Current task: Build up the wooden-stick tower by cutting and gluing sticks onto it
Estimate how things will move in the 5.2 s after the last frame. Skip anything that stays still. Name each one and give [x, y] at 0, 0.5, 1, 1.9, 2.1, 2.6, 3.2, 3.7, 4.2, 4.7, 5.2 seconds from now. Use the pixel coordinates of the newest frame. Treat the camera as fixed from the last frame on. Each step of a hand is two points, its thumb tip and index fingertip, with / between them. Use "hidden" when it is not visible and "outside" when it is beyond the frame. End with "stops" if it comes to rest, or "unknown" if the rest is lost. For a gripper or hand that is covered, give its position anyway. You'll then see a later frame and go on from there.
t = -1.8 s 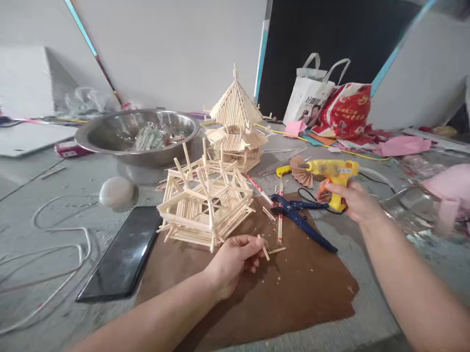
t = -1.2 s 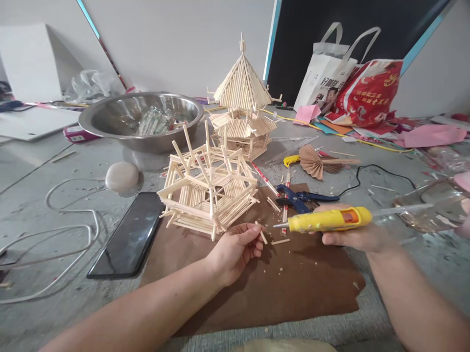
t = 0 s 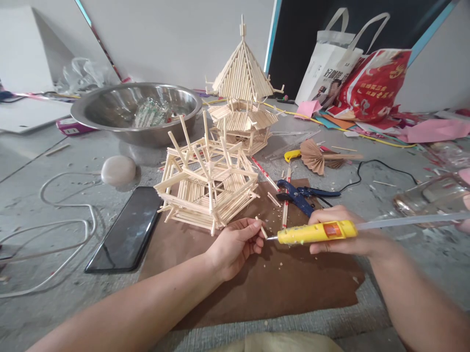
yellow hot glue gun: [319, 234] [320, 221] [320, 221] [321, 222] [321, 222] [347, 178] [315, 157] [316, 161] stops
short wooden stick: [262, 229] [265, 234] [270, 242] [270, 241] [270, 241] [269, 239] [265, 238] [261, 232] [260, 229] [258, 228] [272, 204]
left hand: [260, 225]/[262, 227] [269, 227]/[264, 237] [279, 236]/[270, 247] [277, 235]/[270, 247] [276, 235]/[269, 247] [276, 233]/[267, 243] [271, 228]/[256, 237] [269, 225]/[256, 233] [269, 224]/[256, 233] [268, 224]/[253, 233] [276, 246]/[271, 258]
right hand: [309, 250]/[316, 240] [309, 238]/[318, 230] [310, 239]/[318, 231] [311, 241]/[319, 233] [309, 240]/[319, 232] [339, 186]/[327, 192] [315, 147]/[315, 158] [265, 238]/[271, 236] [264, 237]/[264, 238] [263, 233]/[262, 233] [269, 210]/[271, 209]

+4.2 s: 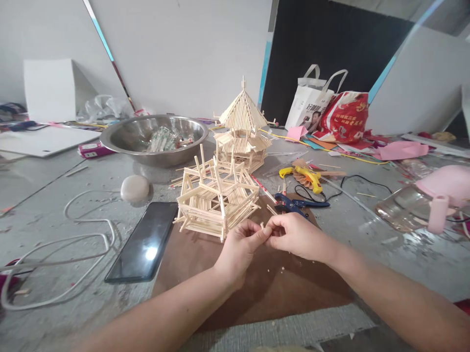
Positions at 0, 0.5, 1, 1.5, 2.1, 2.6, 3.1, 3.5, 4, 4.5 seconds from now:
short wooden stick: [264, 233] [263, 232] [273, 210] [256, 187] [244, 186] [240, 187] [239, 187] [239, 187] [236, 186] [234, 187]
left hand: [272, 226]/[261, 236] [271, 226]/[259, 236] [279, 239]/[275, 251] [221, 225]/[210, 217] [240, 222]/[234, 225] [241, 222]/[234, 226] [241, 222]/[234, 226] [240, 222]/[234, 227] [239, 219]/[239, 210] [239, 218]/[240, 208]
right hand: [268, 240]/[268, 241] [267, 236]/[266, 237] [271, 215]/[273, 214] [256, 188]/[271, 196] [244, 184]/[252, 190] [238, 184]/[244, 188] [238, 186]/[239, 189] [242, 185]/[244, 190] [243, 190]/[234, 183] [242, 189]/[232, 190]

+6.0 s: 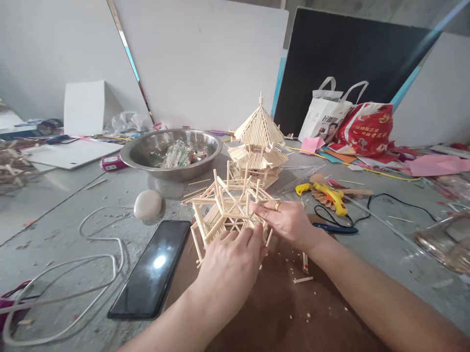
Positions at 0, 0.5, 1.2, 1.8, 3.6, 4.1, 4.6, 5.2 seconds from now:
short wooden stick: [303, 280] [303, 280] [303, 280] [303, 280] [303, 280] [303, 278] [302, 277] [290, 231]
left hand: [257, 246]/[261, 233] [259, 249]/[261, 233] [257, 251]/[265, 231] [257, 253]/[250, 251] [213, 233]/[209, 240] [195, 240]/[203, 239] [291, 332]/[282, 344] [283, 306]/[279, 314]
right hand: [263, 217]/[248, 208] [262, 219]/[249, 206] [276, 196]/[270, 191] [277, 197]/[268, 208] [259, 237]/[258, 232] [252, 261]/[251, 248] [306, 278]/[306, 280] [288, 228]/[293, 235]

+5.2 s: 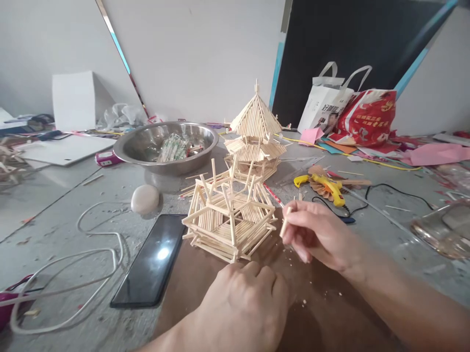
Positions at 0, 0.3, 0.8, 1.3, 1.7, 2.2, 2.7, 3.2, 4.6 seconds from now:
short wooden stick: [285, 223] [258, 210] [246, 206] [287, 260] [285, 256] stops
slightly longer wooden stick: [288, 225] [288, 225] [288, 225] [288, 225] [288, 225] [288, 225] [288, 225] [287, 225] [246, 205]
left hand: [278, 294]/[273, 301] [276, 288]/[274, 294] [275, 293]/[273, 297] [288, 308]/[282, 310] [282, 301]/[280, 300] [279, 295]/[277, 292] [277, 294]/[278, 291] [277, 291]/[278, 290] [282, 278]/[279, 276]
right hand: [283, 220]/[288, 227] [262, 205]/[264, 214] [251, 204]/[250, 210] [287, 252]/[290, 259] [303, 211]/[304, 215] [297, 201]/[293, 200] [295, 199]/[292, 199] [284, 222]/[282, 215] [258, 198]/[257, 200]

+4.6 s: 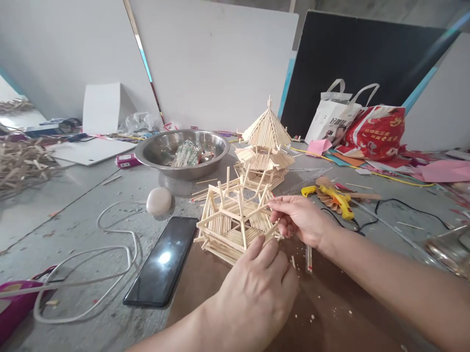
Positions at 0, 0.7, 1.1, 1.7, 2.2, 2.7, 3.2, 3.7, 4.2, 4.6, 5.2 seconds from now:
left hand: [293, 285]/[289, 284] [277, 275]/[279, 245] [277, 269]/[275, 238] [274, 264]/[272, 233] [270, 269]/[265, 235] [249, 260]/[244, 234] [249, 259]/[245, 227] [251, 259]/[246, 226] [249, 259]/[246, 227] stops
right hand: [269, 205]/[268, 207] [265, 207]/[263, 210] [263, 207]/[266, 215] [261, 205]/[266, 214] [266, 203]/[264, 211] [265, 209]/[262, 215] [264, 211]/[260, 215] [264, 206]/[265, 206] [262, 204]/[260, 206] [262, 207]/[257, 209] [262, 208]/[257, 211]

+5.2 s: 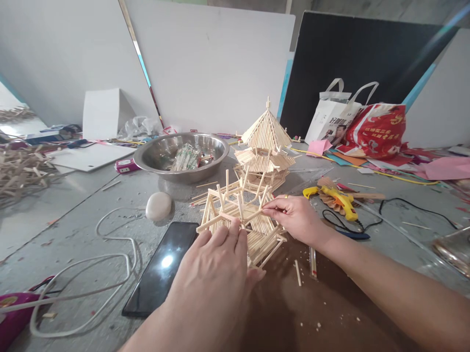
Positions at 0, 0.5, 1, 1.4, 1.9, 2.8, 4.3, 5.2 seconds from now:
slightly longer wooden stick: [253, 216] [254, 216] [255, 216] [254, 217] [254, 217] [254, 218] [320, 213] [307, 273]
left hand: [251, 264]/[246, 234] [247, 262]/[245, 233] [287, 309]/[279, 271] [287, 309]/[273, 275] [272, 291]/[267, 258] [232, 247]/[240, 247] [260, 271]/[264, 276] [313, 290]/[308, 296]
right hand: [264, 212]/[259, 214] [265, 213]/[261, 214] [266, 214]/[263, 214] [264, 213]/[262, 215] [264, 214]/[265, 216] [267, 218]/[266, 218] [326, 225]/[321, 228] [322, 264]/[318, 263]

